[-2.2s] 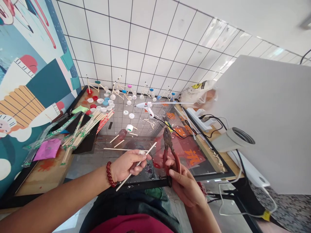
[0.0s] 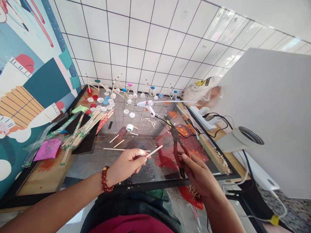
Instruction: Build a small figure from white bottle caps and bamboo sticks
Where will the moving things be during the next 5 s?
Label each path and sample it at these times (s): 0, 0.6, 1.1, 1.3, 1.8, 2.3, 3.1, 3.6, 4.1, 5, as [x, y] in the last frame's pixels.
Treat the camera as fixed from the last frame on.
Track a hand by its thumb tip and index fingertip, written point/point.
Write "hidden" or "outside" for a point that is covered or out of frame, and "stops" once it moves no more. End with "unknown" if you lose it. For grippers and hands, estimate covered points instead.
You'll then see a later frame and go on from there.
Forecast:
red-handled pliers: [177, 144] [158, 143] [168, 137] [171, 143] [161, 163] [158, 161] [158, 163] [157, 163] [158, 158] [152, 152]
bamboo stick: [143, 159] [143, 175] [138, 167] [133, 161] [133, 158] [134, 159] [141, 154] [139, 152] [139, 149] [138, 147]
left hand: [149, 159]/[152, 161] [152, 173]/[151, 177] [149, 158]/[147, 163] [143, 151]/[145, 153] [142, 146]/[142, 148] [146, 150]/[141, 154] [149, 152]/[139, 156] [148, 151]/[140, 153] [146, 151]/[142, 154] [141, 146]/[136, 156]
right hand: [181, 154]/[176, 152] [156, 159]/[154, 158] [173, 176]/[173, 163] [182, 181]/[176, 166] [180, 196]/[164, 182] [172, 187]/[157, 177] [172, 185]/[164, 181] [170, 181]/[161, 175] [171, 176]/[165, 169] [159, 165]/[154, 153]

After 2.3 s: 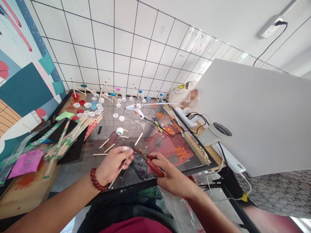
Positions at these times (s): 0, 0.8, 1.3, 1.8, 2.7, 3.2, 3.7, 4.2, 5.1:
red-handled pliers: [148, 161] [149, 162] [148, 163] [148, 157] [143, 153] [145, 141] [145, 139] [150, 139] [159, 136]
bamboo stick: [126, 161] [132, 155] [130, 154] [130, 151] [129, 148] [139, 133] [128, 130] [114, 127] [148, 178]
left hand: [137, 151]/[132, 155] [139, 152]/[131, 158] [138, 151]/[131, 155] [136, 152]/[133, 155] [132, 148]/[127, 158] [137, 138]/[136, 143] [144, 137]/[139, 141] [122, 132]/[120, 133] [161, 166]/[156, 168]
right hand: [162, 183]/[148, 175] [162, 180]/[155, 178] [160, 177]/[152, 173] [161, 173]/[155, 166] [150, 164]/[144, 153] [151, 155]/[148, 151] [149, 150]/[148, 147] [150, 148]/[155, 141] [159, 163]/[155, 150]

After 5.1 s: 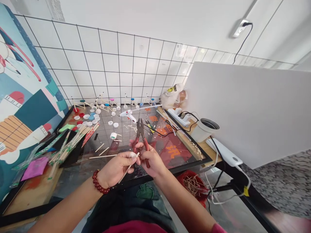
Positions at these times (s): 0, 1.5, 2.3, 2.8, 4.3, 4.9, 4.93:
red-handled pliers: [141, 135] [134, 154] [133, 151] [137, 140] [136, 142] [133, 137] [133, 138]
bamboo stick: [129, 168] [122, 146] [122, 146] [128, 135] [130, 136] [124, 131] [124, 132]
left hand: [139, 157]/[137, 161] [126, 149]/[121, 158] [125, 146]/[121, 156] [130, 135]/[126, 143] [130, 135]/[129, 142] [125, 136]/[125, 141] [125, 136]/[126, 141]
right hand: [141, 158]/[138, 147] [145, 171]/[132, 167] [143, 163]/[138, 157] [142, 150]/[139, 145] [141, 156]/[140, 149] [139, 147]/[138, 140] [139, 147]/[138, 142]

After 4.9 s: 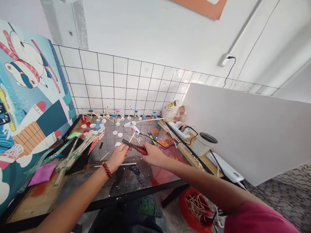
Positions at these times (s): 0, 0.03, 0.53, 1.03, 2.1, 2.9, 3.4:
red-handled pliers: [138, 148] [138, 148] [139, 149] [136, 140] [134, 149] [136, 154] [136, 152]
left hand: [131, 145]/[131, 151] [131, 145]/[131, 151] [130, 145]/[130, 151] [139, 151]/[138, 155] [121, 149]/[120, 155] [127, 150]/[125, 156] [126, 151]/[127, 156]
right hand: [143, 158]/[142, 151] [143, 157]/[142, 152] [148, 161]/[142, 160] [139, 159]/[131, 151] [142, 166]/[133, 161] [145, 168]/[133, 161] [145, 164]/[138, 157]

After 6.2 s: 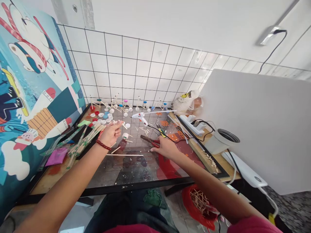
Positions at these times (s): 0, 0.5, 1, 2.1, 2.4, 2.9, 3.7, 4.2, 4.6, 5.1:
red-handled pliers: [152, 141] [154, 143] [160, 144] stops
bamboo stick: [118, 124] [113, 133] [118, 147] [102, 145] stops
short bamboo stick piece: hidden [122, 138] [130, 148] [137, 141] [135, 141] [136, 140] [135, 151] stops
left hand: [124, 123]/[122, 123] [122, 133]/[123, 132] [122, 142]/[122, 144] [106, 128]/[105, 130] [108, 127]/[106, 131] [108, 128]/[107, 131] [128, 135]/[125, 129] [127, 135]/[128, 130] stops
right hand: [151, 149]/[158, 143] [156, 147]/[161, 143] [132, 146]/[130, 149] [139, 140]/[137, 138] [137, 140]/[136, 139] [139, 140]/[137, 138] [134, 136]/[134, 134] [133, 136]/[133, 136] [134, 133]/[133, 135] [133, 131]/[132, 132]

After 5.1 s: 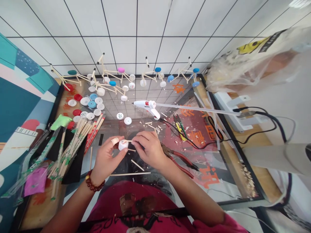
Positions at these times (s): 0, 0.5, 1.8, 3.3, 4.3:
white bottle cap body with stick leg: [123, 145] [76, 138] [108, 139] stops
white hot glue gun: [147, 106] [147, 106] [140, 145] [153, 126] [141, 145]
left hand: [126, 148]/[123, 138] [80, 142]/[75, 132] [107, 141]/[109, 136] [108, 145]/[107, 136] [108, 143]/[108, 134]
right hand: [134, 142]/[132, 141] [146, 142]/[144, 141] [139, 153]/[137, 148] [149, 133]/[150, 127] [139, 153]/[137, 145]

